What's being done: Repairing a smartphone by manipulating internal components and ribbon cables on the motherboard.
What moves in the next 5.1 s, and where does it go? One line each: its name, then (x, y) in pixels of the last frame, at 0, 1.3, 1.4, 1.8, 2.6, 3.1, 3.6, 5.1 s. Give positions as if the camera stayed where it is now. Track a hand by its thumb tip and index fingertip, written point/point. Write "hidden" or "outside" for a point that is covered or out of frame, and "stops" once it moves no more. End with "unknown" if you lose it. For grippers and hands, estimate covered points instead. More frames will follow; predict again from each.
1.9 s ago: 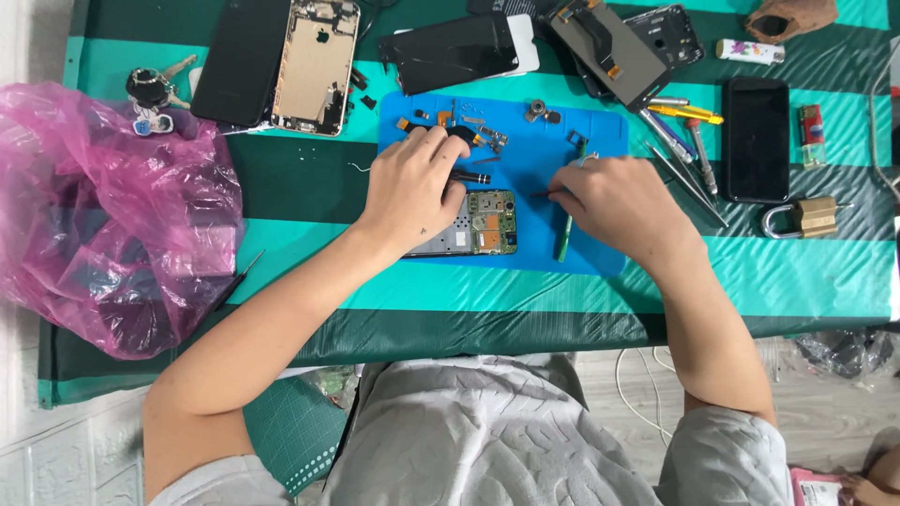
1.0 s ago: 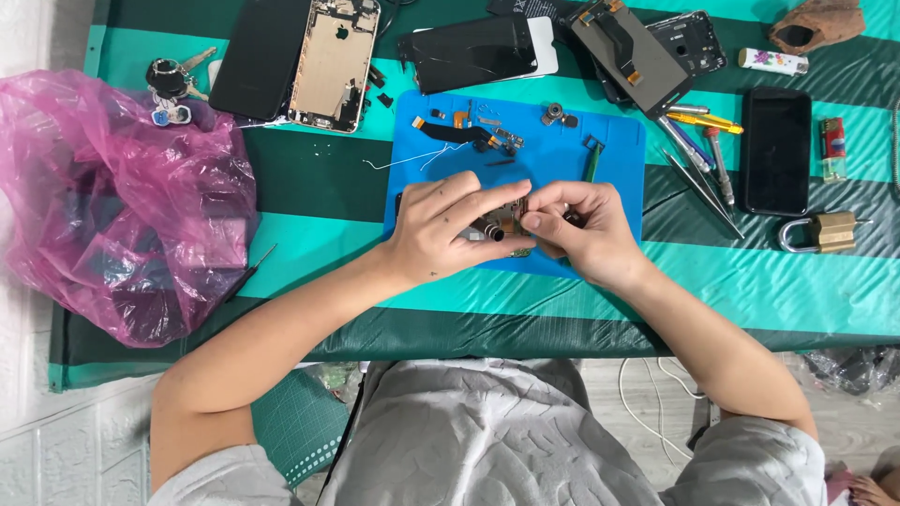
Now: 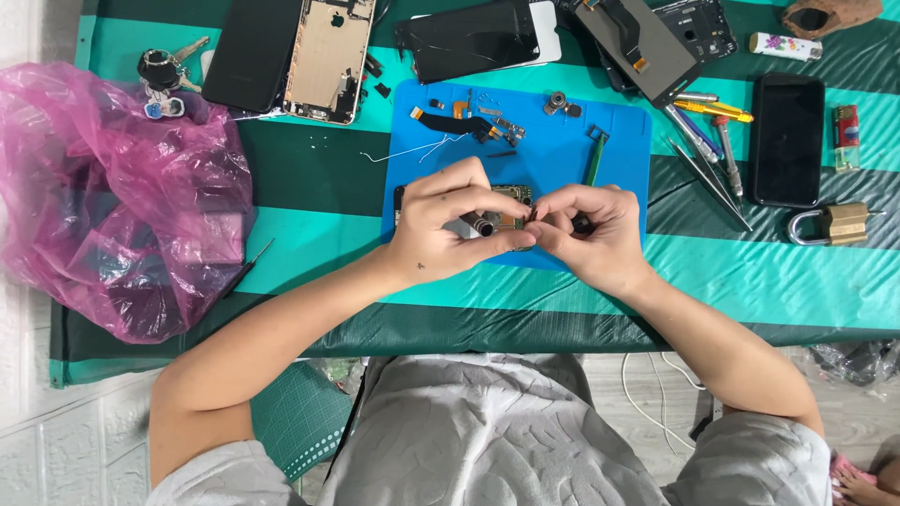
black precision screwdriver handle: (480, 224) (472, 132) (478, 138) (480, 137) (491, 162) (491, 166) (493, 183) (493, 177)
silver screwdriver chuck cap: (487, 229) (488, 129) (497, 135) (501, 133) (517, 165) (519, 172) (520, 192) hidden
small dark screwdriver bit: (532, 212) (565, 135) (567, 133) (578, 126) (578, 141) stops
left hand: (536, 237)/(526, 211) (482, 154)/(481, 128) (489, 159)/(488, 135) (472, 148)/(486, 137) (494, 165)/(506, 159) (495, 167)/(505, 161) (496, 171)/(520, 170) (510, 197)/(507, 155)
right hand: (525, 228)/(533, 222) (580, 149)/(581, 144) (582, 146)/(582, 143) (589, 139)/(589, 132) (544, 179)/(543, 171) (546, 184)/(545, 177) (543, 194)/(542, 191) (508, 218)/(497, 203)

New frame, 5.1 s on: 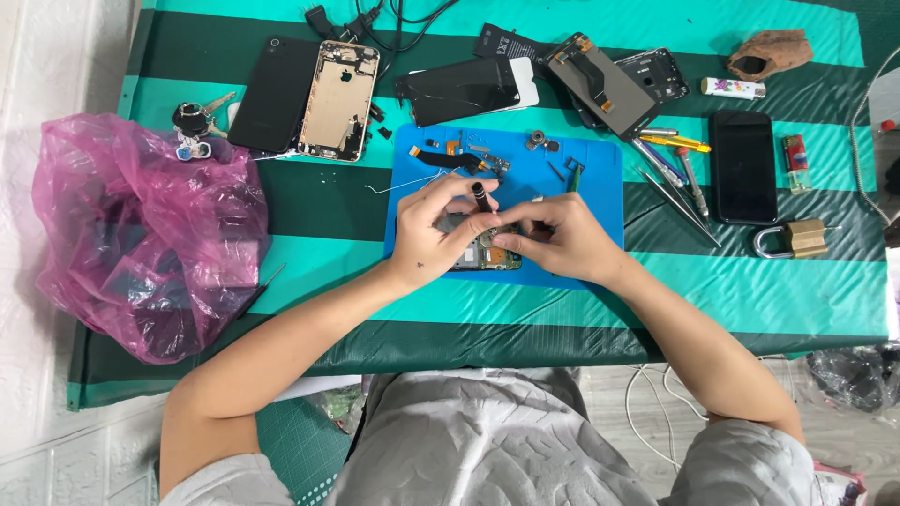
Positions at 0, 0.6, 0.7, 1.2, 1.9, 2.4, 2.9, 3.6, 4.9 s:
black precision screwdriver handle: (482, 200) (495, 218) (498, 220) (500, 206) (491, 202) (485, 204) (481, 199) (481, 210) (476, 215)
left hand: (497, 216)/(494, 181) (499, 223)/(521, 200) (498, 223)/(524, 196) (491, 224)/(508, 150) (515, 231)/(518, 154) (512, 226)/(513, 173) (505, 211)/(500, 182) (500, 213)/(503, 203) (509, 222)/(496, 211)
right hand: (497, 237)/(488, 225) (488, 248)/(501, 266) (492, 253)/(513, 270) (503, 230)/(502, 227) (493, 238)/(490, 216) (506, 233)/(504, 212) (509, 223)/(506, 204) stops

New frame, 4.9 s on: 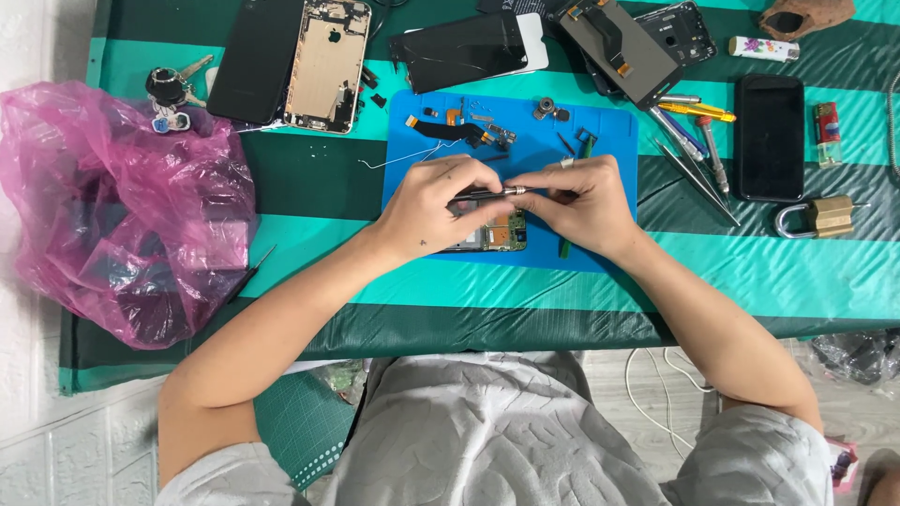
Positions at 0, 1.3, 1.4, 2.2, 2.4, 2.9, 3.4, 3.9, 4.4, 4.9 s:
black precision screwdriver handle: (478, 194) (475, 187) (479, 189) (456, 181) (459, 178) (468, 185) (475, 196) (469, 186) (446, 152) (466, 165)
silver screwdriver chuck cap: (515, 190) (515, 184) (517, 183) (526, 174) (543, 170) (561, 161) stops
left hand: (514, 202)/(500, 191) (513, 198)/(497, 185) (512, 194)/(507, 181) (491, 162)/(492, 176) (496, 168)/(495, 170) (502, 181)/(505, 176) (505, 191)/(508, 191) (501, 180)/(503, 182) (468, 146)/(475, 139) (487, 166)/(495, 151)
right hand: (510, 197)/(510, 182) (510, 192)/(508, 179) (513, 191)/(511, 177) (522, 179)/(521, 167) (550, 178)/(543, 161) (555, 192)/(550, 164) (530, 191)/(520, 186) (610, 122)/(610, 122) (600, 134)/(599, 131) (588, 127)/(583, 135)

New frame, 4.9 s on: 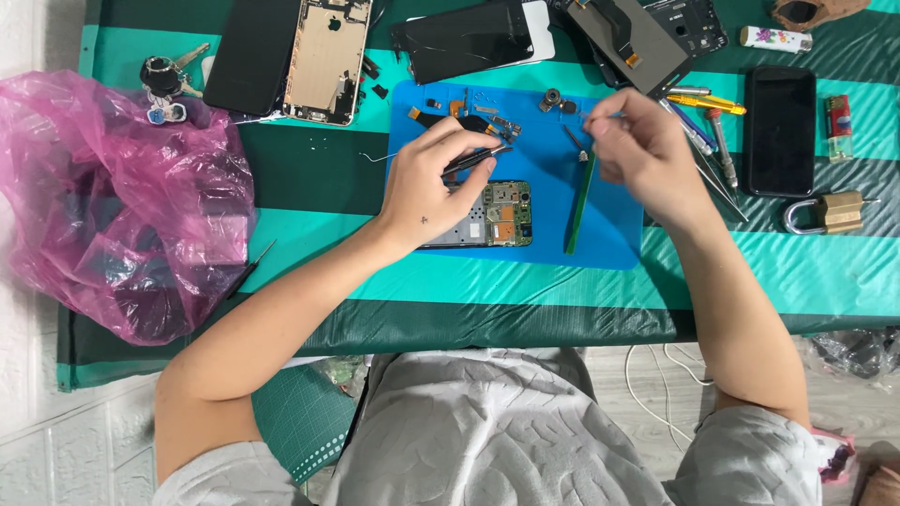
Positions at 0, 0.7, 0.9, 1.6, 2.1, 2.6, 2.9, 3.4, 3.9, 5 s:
black precision screwdriver handle: (470, 159) (478, 186) (485, 185) (486, 182) (492, 186) (495, 187) (488, 183) (488, 160) (487, 152) (481, 151)
left hand: (492, 160)/(500, 145) (492, 172)/(500, 178) (483, 171)/(495, 177) (479, 171)/(492, 178) (478, 174)/(493, 182) (480, 178)/(499, 180) (493, 176)/(500, 174) (499, 170)/(509, 143) (492, 164)/(502, 131) (485, 161)/(490, 113)
right hand: (595, 120)/(590, 129) (538, 186)/(539, 181) (537, 194)/(537, 195) (536, 190)/(537, 190) (541, 188)/(543, 193) (536, 184)/(518, 178) (545, 182)/(528, 166) (546, 173)/(536, 160) (547, 175)/(533, 161) (587, 153)/(573, 144)

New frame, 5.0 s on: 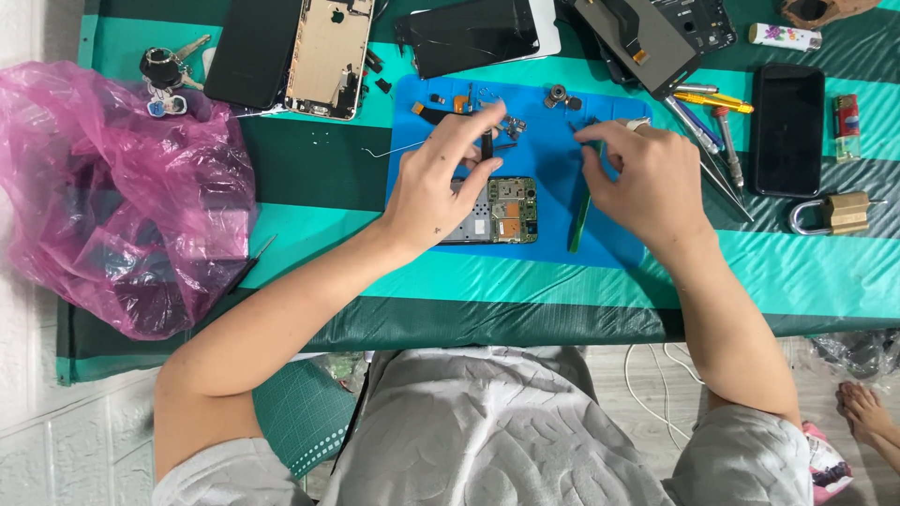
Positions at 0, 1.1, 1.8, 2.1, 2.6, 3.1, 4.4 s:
black precision screwdriver handle: (487, 146) (506, 170) (512, 172) (494, 157) (502, 159) (507, 173) (491, 148)
silver screwdriver chuck cap: hidden (589, 156) (552, 172) (517, 198) (545, 165) (532, 172) (583, 163)
left hand: (490, 156)/(497, 108) (511, 173)/(525, 158) (510, 172)/(522, 161) (503, 160)/(512, 142) (504, 159)/(517, 148) (503, 164)/(515, 166) (501, 162)/(499, 126)
right hand: (594, 149)/(580, 140) (608, 172)/(559, 108) (552, 179)/(547, 161) (515, 202)/(514, 195) (535, 175)/(541, 155) (534, 176)/(534, 163) (579, 164)/(578, 142)

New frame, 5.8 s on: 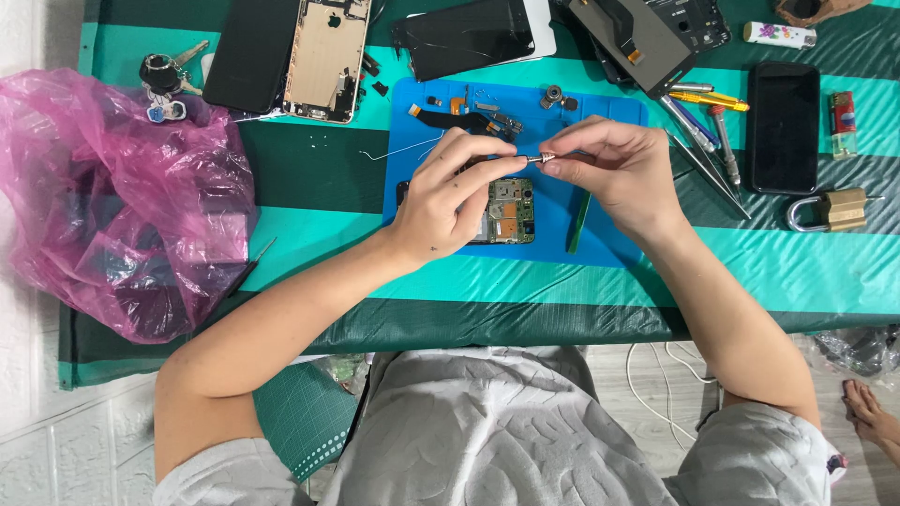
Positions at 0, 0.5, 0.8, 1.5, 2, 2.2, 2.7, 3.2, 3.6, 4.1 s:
black precision screwdriver handle: (495, 160) (491, 174) (495, 177) (488, 182) (491, 169) (479, 155) (474, 147) (489, 163) (493, 181) (487, 182)
small dark screwdriver bit: (565, 122) (565, 122) (565, 122) (565, 122) (569, 127) (570, 129) (573, 132) (565, 130) (542, 155) (535, 166)
left hand: (481, 165)/(525, 165) (508, 171)/(521, 161) (508, 172)/(523, 165) (510, 171)/(519, 165) (504, 163)/(515, 156) (490, 152)/(508, 139) (485, 151)/(491, 135) (503, 166)/(509, 151) (508, 174)/(520, 166) (507, 175)/(517, 168)
right hand: (543, 171)/(557, 148) (534, 174)/(537, 161) (532, 177)/(533, 168) (534, 174)/(529, 164) (541, 168)/(543, 147) (561, 159)/(538, 149) (571, 137)/(579, 125) (572, 132)/(571, 127) (549, 157)/(550, 141) (543, 165)/(547, 156)

